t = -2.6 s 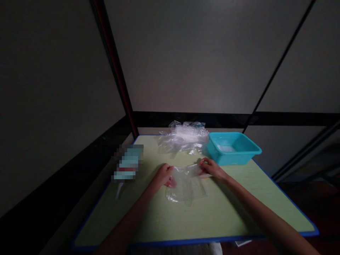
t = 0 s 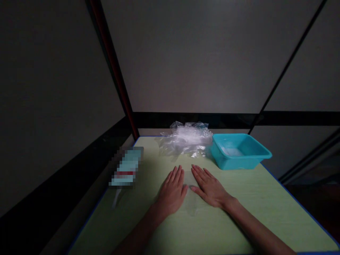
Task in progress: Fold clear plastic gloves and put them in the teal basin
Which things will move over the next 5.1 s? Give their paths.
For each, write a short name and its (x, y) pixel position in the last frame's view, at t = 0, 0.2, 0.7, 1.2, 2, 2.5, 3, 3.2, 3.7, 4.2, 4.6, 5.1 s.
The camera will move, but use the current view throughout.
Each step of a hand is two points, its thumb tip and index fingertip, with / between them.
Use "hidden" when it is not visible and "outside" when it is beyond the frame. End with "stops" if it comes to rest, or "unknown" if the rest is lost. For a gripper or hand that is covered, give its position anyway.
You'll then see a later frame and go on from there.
clear plastic glove: (190, 190) (190, 190) (191, 190) (189, 190) (183, 181) (183, 182) (183, 183) (183, 184) (179, 191) (179, 191) (182, 189) (186, 187)
left hand: (187, 187)/(185, 171) (187, 186)/(185, 172) (169, 182)/(173, 168) (169, 181)/(173, 168) (171, 166)/(174, 157) (163, 159)/(167, 158) stops

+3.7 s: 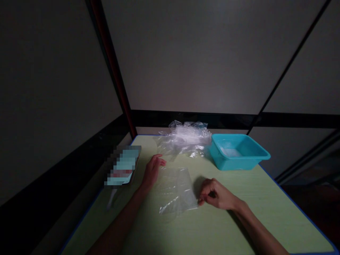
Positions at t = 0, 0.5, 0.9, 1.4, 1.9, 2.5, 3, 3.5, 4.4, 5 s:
clear plastic glove: (177, 191) (176, 192) (180, 190) (184, 187) stops
left hand: (160, 159)/(163, 157) (161, 159)/(163, 157) (161, 159)/(163, 157) (161, 159)/(163, 158) (163, 160)/(166, 159) (198, 193)/(193, 172) (193, 194)/(189, 173) (188, 195)/(182, 172) (188, 196)/(180, 171) (188, 195)/(178, 170)
right hand: (201, 198)/(200, 209) (194, 209)/(186, 172) unknown

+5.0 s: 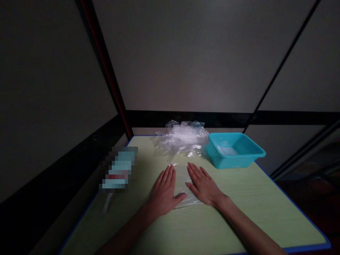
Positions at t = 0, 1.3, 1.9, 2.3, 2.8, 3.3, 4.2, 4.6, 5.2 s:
left hand: (186, 195)/(176, 171) (188, 183)/(179, 166) (186, 183)/(177, 165) (187, 183)/(176, 166) (185, 183)/(174, 165) (194, 190)/(185, 170) (189, 187)/(180, 167) (188, 194)/(180, 171) (188, 195)/(179, 172)

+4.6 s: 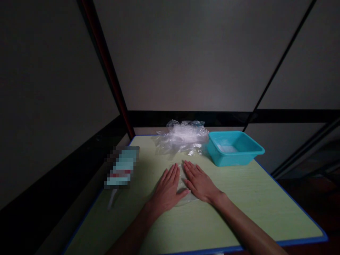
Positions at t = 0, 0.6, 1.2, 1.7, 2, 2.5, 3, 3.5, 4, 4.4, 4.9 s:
left hand: (189, 191)/(181, 169) (189, 192)/(180, 170) (189, 190)/(181, 169) (177, 172)/(174, 162) (169, 171)/(176, 167) (180, 200)/(184, 179) (175, 198)/(175, 177) (180, 203)/(184, 178) (193, 214)/(201, 191) (190, 209)/(200, 191) (192, 209)/(200, 194)
right hand: (185, 181)/(183, 166) (189, 183)/(190, 166) (189, 182)/(192, 165) (195, 169)/(195, 160) (196, 178)/(194, 163) (194, 191)/(191, 171) (194, 191)/(191, 170) (209, 199)/(199, 180) (214, 201)/(216, 204) (213, 200)/(214, 203) (210, 200)/(212, 202)

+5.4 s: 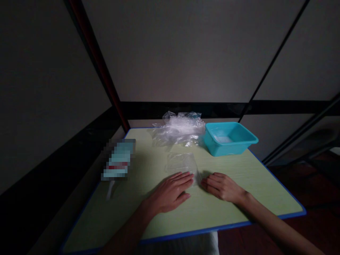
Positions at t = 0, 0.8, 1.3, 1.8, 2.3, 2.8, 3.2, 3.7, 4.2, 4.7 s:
left hand: (189, 197)/(196, 183) (189, 198)/(198, 182) (172, 166)/(176, 164) (179, 176)/(187, 167) (181, 193)/(190, 173) (181, 193)/(190, 172) (182, 187)/(190, 174) (179, 176)/(186, 170) (176, 161)/(179, 163) (175, 158)/(179, 162)
right hand: (206, 187)/(204, 187) (200, 178)/(194, 175) (202, 179)/(194, 175) (201, 177)/(193, 174) (200, 177)/(193, 173) (199, 173)/(193, 172) (200, 174)/(194, 173) (198, 168)/(203, 175) (194, 160)/(201, 166) (195, 161)/(195, 156)

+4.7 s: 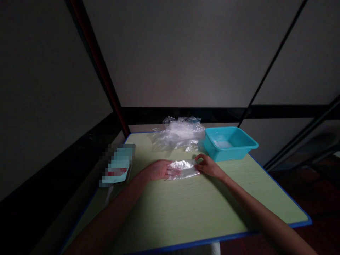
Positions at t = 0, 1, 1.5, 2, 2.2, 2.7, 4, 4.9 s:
left hand: (175, 163)/(179, 167) (174, 162)/(179, 167) (170, 173)/(168, 165) (165, 180)/(165, 161) (165, 178)/(164, 160) (162, 178)/(161, 160) (192, 185)/(188, 168) (197, 183)/(190, 164)
right hand: (196, 166)/(196, 161) (185, 175)/(183, 162) (184, 175)/(183, 162) unknown

